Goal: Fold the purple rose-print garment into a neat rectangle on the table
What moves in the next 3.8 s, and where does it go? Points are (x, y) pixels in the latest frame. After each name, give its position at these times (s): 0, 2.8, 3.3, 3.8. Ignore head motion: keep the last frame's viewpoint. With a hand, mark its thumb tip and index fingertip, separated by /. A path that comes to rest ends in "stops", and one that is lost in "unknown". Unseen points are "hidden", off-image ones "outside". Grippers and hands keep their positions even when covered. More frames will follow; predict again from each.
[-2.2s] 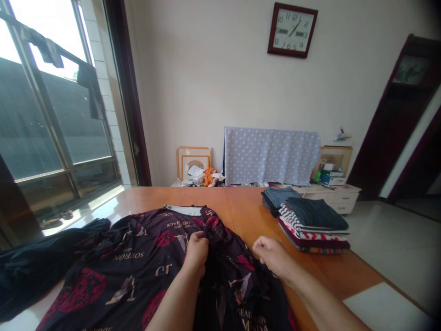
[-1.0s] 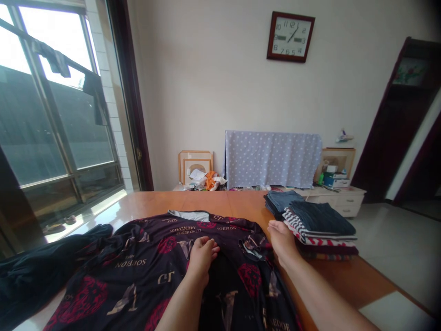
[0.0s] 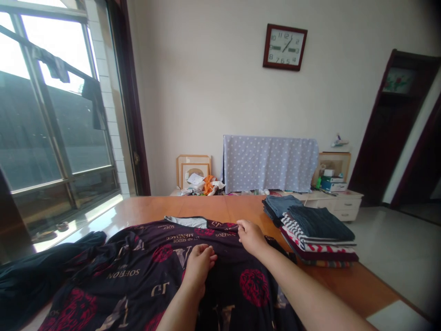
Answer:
purple rose-print shirt: (172, 290) (180, 284) stops
left hand: (213, 246)/(210, 247) (223, 252)/(222, 253) stops

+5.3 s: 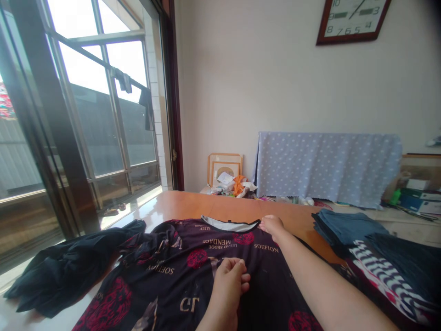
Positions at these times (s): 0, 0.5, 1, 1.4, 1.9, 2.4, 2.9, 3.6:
purple rose-print shirt: (203, 294) (203, 296) (205, 301) (208, 311) outside outside outside outside
left hand: (246, 261)/(244, 265) (247, 263)/(245, 265) (246, 262)/(243, 263) (246, 262)/(241, 264) (237, 262)/(235, 264) (206, 275)/(203, 273) outside/(162, 297) outside
right hand: (263, 218)/(261, 219) (263, 232)/(264, 225) (282, 242)/(284, 234) (284, 298)/(283, 275) (287, 329)/(289, 292) (287, 329)/(289, 292) outside/(290, 291) outside

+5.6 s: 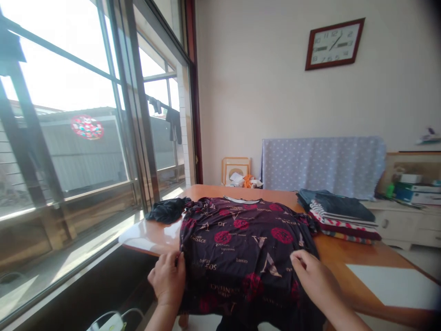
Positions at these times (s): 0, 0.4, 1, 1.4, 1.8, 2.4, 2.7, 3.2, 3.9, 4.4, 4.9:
purple rose-print shirt: (241, 253) (241, 249) (242, 243) (242, 242) (243, 243) (244, 242) (240, 243) (238, 247) (240, 237) (236, 236) (243, 235)
right hand: (293, 258)/(291, 262) (239, 259)/(234, 253) (222, 251)/(220, 249) (184, 244)/(187, 253) (187, 248)/(189, 253) (200, 237)/(198, 245) (228, 240)/(231, 234) (245, 242)/(249, 235) (268, 233)/(273, 228) (267, 237)/(269, 230) (320, 245)/(316, 247)

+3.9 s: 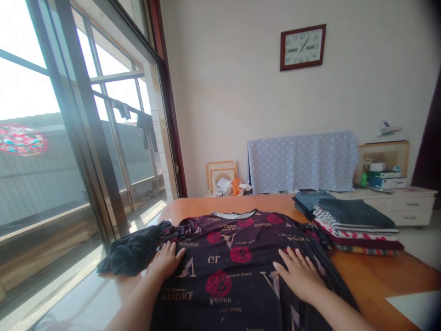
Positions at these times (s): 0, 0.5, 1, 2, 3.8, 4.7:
purple rose-print shirt: (241, 276) (237, 278) (251, 289) (263, 276) (262, 283) (245, 278)
left hand: (185, 250)/(176, 244) (191, 249)/(185, 241) (278, 275)/(274, 273) (334, 301)/(329, 297) (303, 298)/(288, 278) (308, 305)/(288, 277)
right hand: (278, 265)/(281, 253) (282, 279)/(280, 262) (365, 290)/(357, 292) (369, 309)/(364, 314) outside (371, 303)/(379, 309)

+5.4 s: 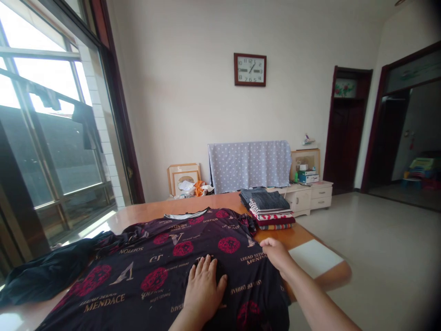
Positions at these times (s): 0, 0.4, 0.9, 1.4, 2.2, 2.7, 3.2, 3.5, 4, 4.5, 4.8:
purple rose-print shirt: (176, 271) (170, 281) (172, 287) (171, 292) (173, 311) (175, 320) (182, 292) (183, 281) (188, 265) (188, 262) (188, 258)
left hand: (223, 277)/(216, 261) (216, 274)/(212, 258) (189, 302)/(180, 282) outside outside unknown
right hand: (262, 249)/(259, 248) (245, 255)/(240, 249) (250, 280)/(252, 262) (257, 310)/(250, 307) (273, 315)/(276, 323) (269, 310)/(269, 312) (229, 276)/(232, 257) (230, 267)/(233, 255) (217, 237)/(220, 229) (220, 219)/(219, 220) (213, 214)/(213, 216)

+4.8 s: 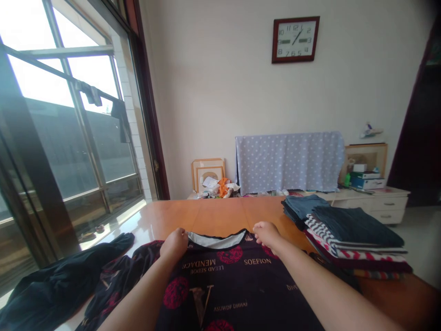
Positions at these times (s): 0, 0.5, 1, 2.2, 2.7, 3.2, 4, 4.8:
purple rose-print shirt: (220, 296) (218, 287) (218, 285) (218, 286) (215, 305) (211, 309) (198, 316) (193, 316)
left hand: (187, 231)/(186, 234) (189, 230)/(184, 230) (196, 229)/(192, 230) (188, 226)/(188, 227) (131, 249)/(127, 257) (110, 281)/(91, 297) (98, 275)/(86, 283) (87, 256)/(93, 265)
right hand: (254, 230)/(253, 233) (244, 230)/(243, 232) (245, 230)/(245, 234) (240, 235)/(240, 237) (237, 243)/(238, 244) (228, 245)/(229, 245) (160, 296)/(154, 289) (133, 291)/(128, 294)

